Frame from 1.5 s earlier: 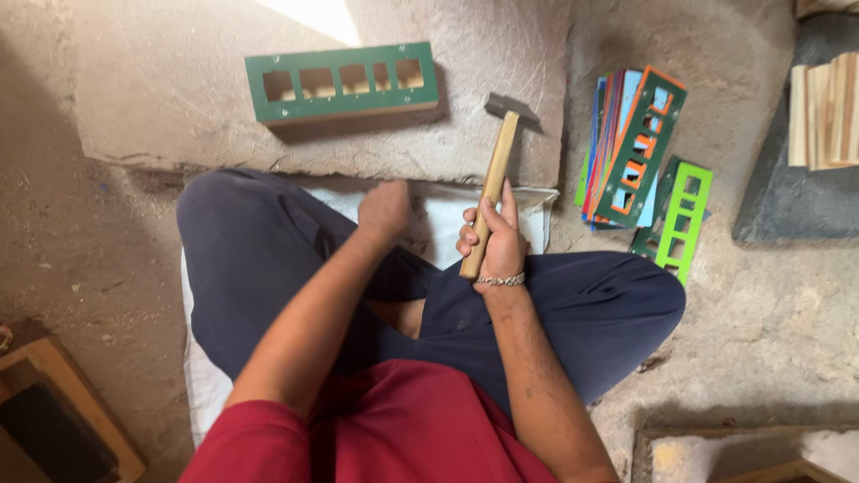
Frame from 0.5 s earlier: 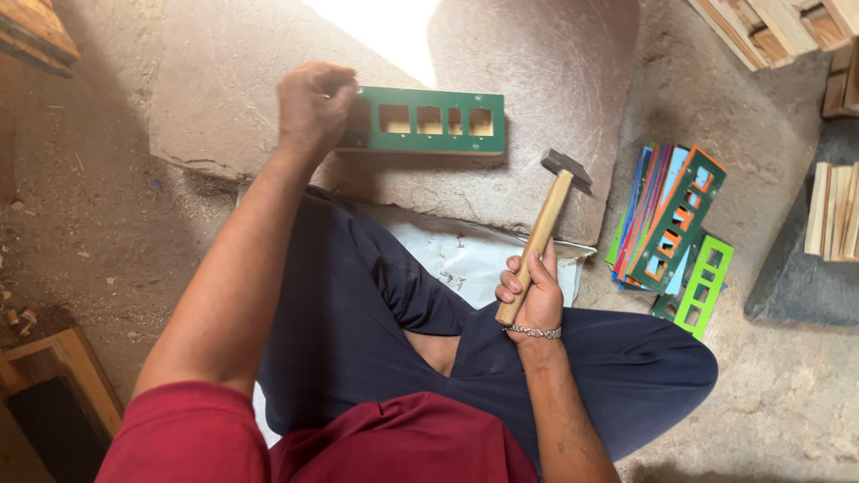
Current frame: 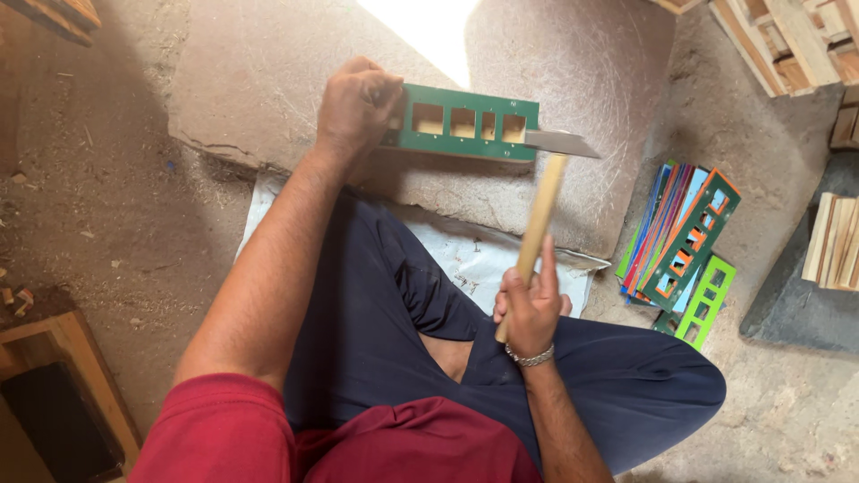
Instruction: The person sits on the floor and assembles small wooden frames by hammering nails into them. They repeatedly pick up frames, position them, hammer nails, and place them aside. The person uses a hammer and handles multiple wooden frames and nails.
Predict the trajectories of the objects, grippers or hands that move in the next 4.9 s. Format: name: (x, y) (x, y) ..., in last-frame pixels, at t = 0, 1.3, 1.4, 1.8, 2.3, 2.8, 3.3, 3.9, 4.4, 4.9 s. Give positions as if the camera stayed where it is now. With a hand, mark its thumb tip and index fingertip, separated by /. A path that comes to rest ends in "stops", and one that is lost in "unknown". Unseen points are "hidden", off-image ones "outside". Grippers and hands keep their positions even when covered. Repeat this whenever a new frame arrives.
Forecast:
hammer with wooden handle: (540, 221) (450, 141) (459, 133) (454, 131) (453, 139) (508, 188) (503, 208) (492, 207) (481, 198) (458, 163)
left hand: (399, 82)/(396, 93) (397, 85)/(371, 51) (398, 83)/(370, 49) (399, 84)/(372, 45) (398, 83)/(373, 45) (407, 100)/(407, 106) (369, 61)/(371, 55) (391, 77)/(397, 84) (400, 80)/(396, 94) (397, 82)/(400, 84)
right hand: (511, 271)/(547, 233) (455, 211)/(471, 159) (457, 208)/(477, 156) (457, 207)/(475, 156) (458, 213)/(474, 164) (493, 253)/(522, 209) (485, 268)/(515, 225) (477, 268)/(507, 224) (471, 263)/(496, 217) (455, 233)/(477, 186)

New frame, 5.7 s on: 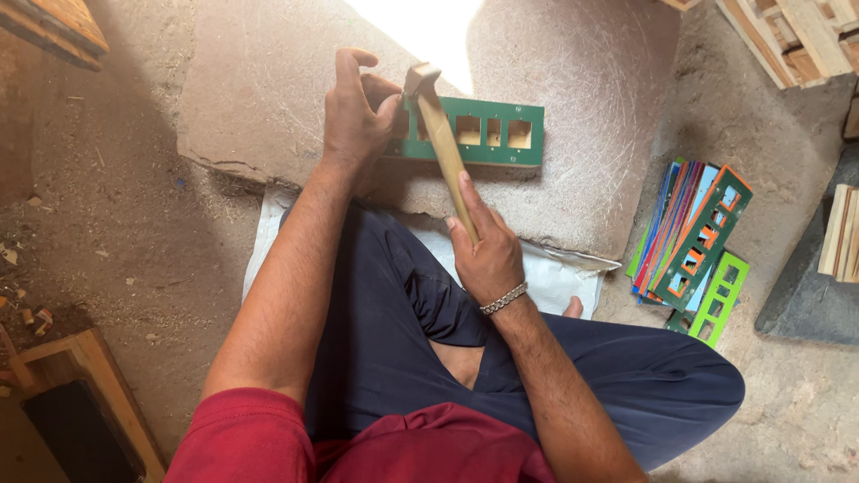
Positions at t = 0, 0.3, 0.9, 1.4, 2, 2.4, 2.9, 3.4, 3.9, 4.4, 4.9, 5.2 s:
hammer with wooden handle: (447, 150) (443, 151) (767, 145) (499, 120) (444, 142) (559, 210) (535, 236) (628, 195) (565, 224) (531, 229) (510, 227) (504, 224)
wooden box with green faceplate: (456, 130) (457, 131) (451, 128) (454, 127) (454, 129) (455, 125) (569, 92) (569, 93) (393, 109) (494, 115) outside outside
left hand: (394, 93)/(373, 63) (393, 91)/(372, 61) (370, 92)/(361, 57) (371, 86)/(361, 58) (372, 83)/(361, 57) (398, 102)/(367, 89) (533, 107)/outside (523, 113)/outside (336, 105)/(275, 83) (459, 148)/(457, 67) outside outside
right hand: (452, 222)/(467, 172) (454, 223)/(468, 174) (560, 197)/(656, 164) (473, 197)/(486, 166) (452, 213)/(460, 162) (530, 254)/(567, 218) (515, 288)/(549, 239) (594, 283)/(651, 231) (549, 258)/(572, 224) (521, 256)/(534, 228) (500, 255)/(510, 227) (492, 260)/(500, 231)

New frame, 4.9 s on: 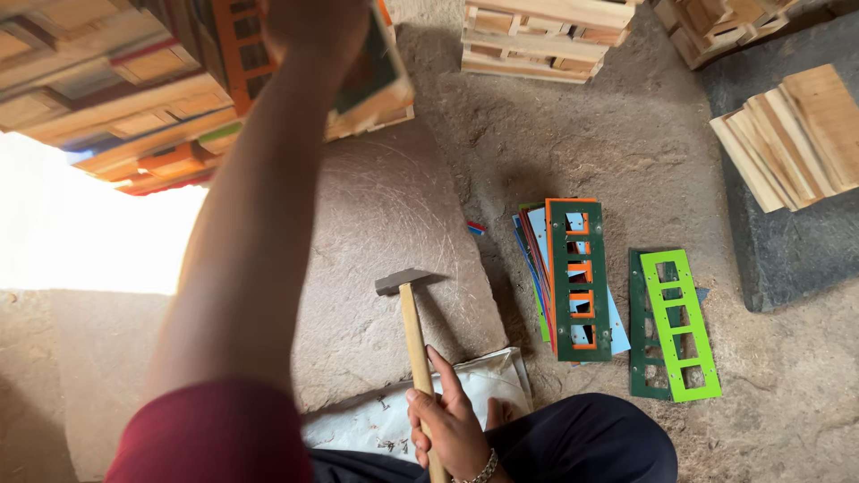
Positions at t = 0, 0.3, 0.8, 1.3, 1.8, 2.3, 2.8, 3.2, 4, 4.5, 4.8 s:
hammer with wooden handle: (417, 356) (412, 354) (404, 350) (397, 347) (515, 159) outside (460, 384) (468, 436) (489, 351) (476, 386) (405, 435)
wooden box with green faceplate: (362, 60) (379, 52) (369, 26) (375, 32) stops
open wooden frame: hidden hidden hidden hidden hidden hidden (370, 269) (383, 266) (334, 291) (326, 302) (332, 295)
left hand: outside (387, 67)/(378, 51) (380, 95)/(387, 37) (414, 224)/(410, 220) (360, 318)/(348, 323) (374, 317)/(362, 325) (296, 299)/(277, 294) (372, 289)/(347, 256) (297, 307)/(301, 298) (282, 316)/(280, 274) (288, 335)/(262, 315)
right hand: (411, 394)/(426, 350) (403, 406)/(417, 360) (392, 405)/(409, 359) (384, 418)/(392, 380) (502, 239)/(530, 194) outside (510, 473)/(500, 407) outside/(483, 440) (453, 408)/(489, 352) (474, 415)/(492, 366) (426, 452)/(428, 391)

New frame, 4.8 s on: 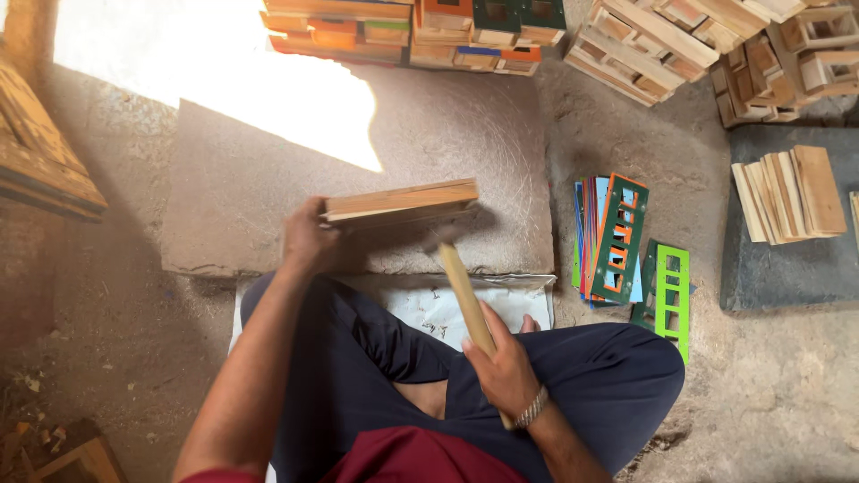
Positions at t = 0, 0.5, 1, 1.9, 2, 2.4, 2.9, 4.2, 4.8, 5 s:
hammer with wooden handle: (470, 309) (398, 252) (514, 248) (510, 262) stops
open wooden frame: (400, 205) (434, 202) (405, 194) (377, 201) (380, 202) (381, 205) (384, 205) (384, 198) stops
dark green faceplate: (621, 239) (621, 239) (621, 239) (626, 241) (633, 243) (422, 196) (387, 203) (384, 193) stops
left hand: (352, 226)/(334, 201) (380, 221)/(371, 205) (355, 205)/(356, 208) (336, 228)/(340, 229) (337, 223)/(336, 207) (310, 209)/(302, 189) (319, 214)/(318, 204) (341, 233)/(300, 173) (339, 222)/(324, 217) (329, 210)/(293, 197)
right hand: (464, 340)/(478, 294) (409, 300)/(422, 249) (495, 268)/(504, 260) (589, 263)/(661, 240) (599, 264)/(675, 241) (456, 246)/(465, 182) (425, 239)/(466, 169) (444, 238)/(464, 157) (430, 238)/(469, 168) (456, 254)/(496, 198)

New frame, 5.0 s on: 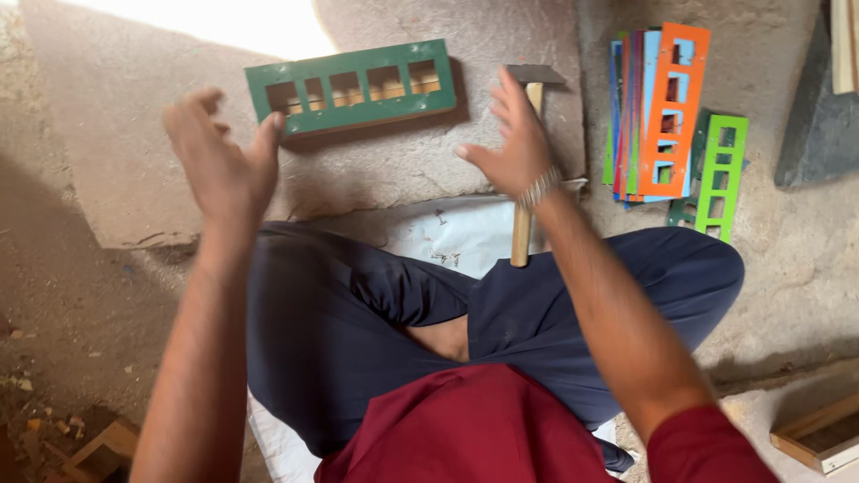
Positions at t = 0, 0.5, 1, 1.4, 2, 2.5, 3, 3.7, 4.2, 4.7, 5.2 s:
hammer with wooden handle: (529, 158) (516, 149) (510, 150) (506, 155) (509, 162) (500, 143) (471, 107) (477, 115) (524, 70) (467, 99) (504, 131)
left hand: (285, 121)/(231, 110) (432, 209)/(433, 203) (427, 196)/(430, 187) (370, 50)/(380, 49) (398, 57)/(400, 60) (408, 55)/(412, 56) (405, 55)/(381, 11) (403, 61)/(370, 4) (383, 46)/(373, 3) stops
right hand: (458, 154)/(504, 69) (480, 222)/(505, 201) (477, 216)/(491, 200) (471, 226)/(481, 209) (499, 215)/(482, 203) (501, 214)/(520, 169) (480, 185)/(495, 136) (484, 185)/(500, 135) (493, 159)/(515, 107) (478, 165)/(495, 113) (496, 205)/(525, 158)

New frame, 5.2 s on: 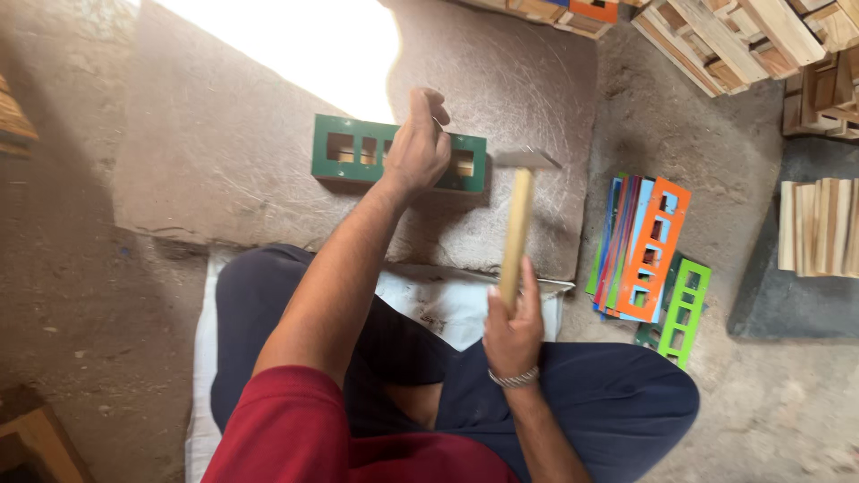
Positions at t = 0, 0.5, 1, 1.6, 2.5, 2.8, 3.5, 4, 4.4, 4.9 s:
hammer with wooden handle: (517, 228) (525, 266) (517, 258) (513, 253) (522, 269) (528, 274) (464, 208) (428, 180) (432, 175) (667, 199)
open wooden frame: (399, 157) (400, 156) (423, 162) (423, 162) (423, 162) (423, 162) (424, 162) (423, 161) (422, 162) (417, 164)
dark green faceplate: (399, 154) (402, 153) (425, 158) (425, 158) (425, 158) (425, 158) (423, 159) (421, 158) (420, 159) (414, 159)
left hand: (436, 131)/(436, 101) (325, 183)/(343, 90) (403, 222)/(387, 171) (413, 268)/(415, 263) (356, 116)/(363, 117) (374, 119)/(366, 142) (385, 126)/(384, 136) (383, 130)/(359, 91) (381, 131)/(355, 89) (360, 136)/(348, 96)
right hand: (492, 288)/(526, 255) (518, 289)/(519, 265) (510, 280)/(500, 266) (505, 272)/(495, 266) (515, 289)/(504, 275) (536, 286)/(527, 270) (457, 262)/(480, 217) (435, 232)/(446, 187) (437, 234)/(445, 185) (565, 210)/(649, 172)

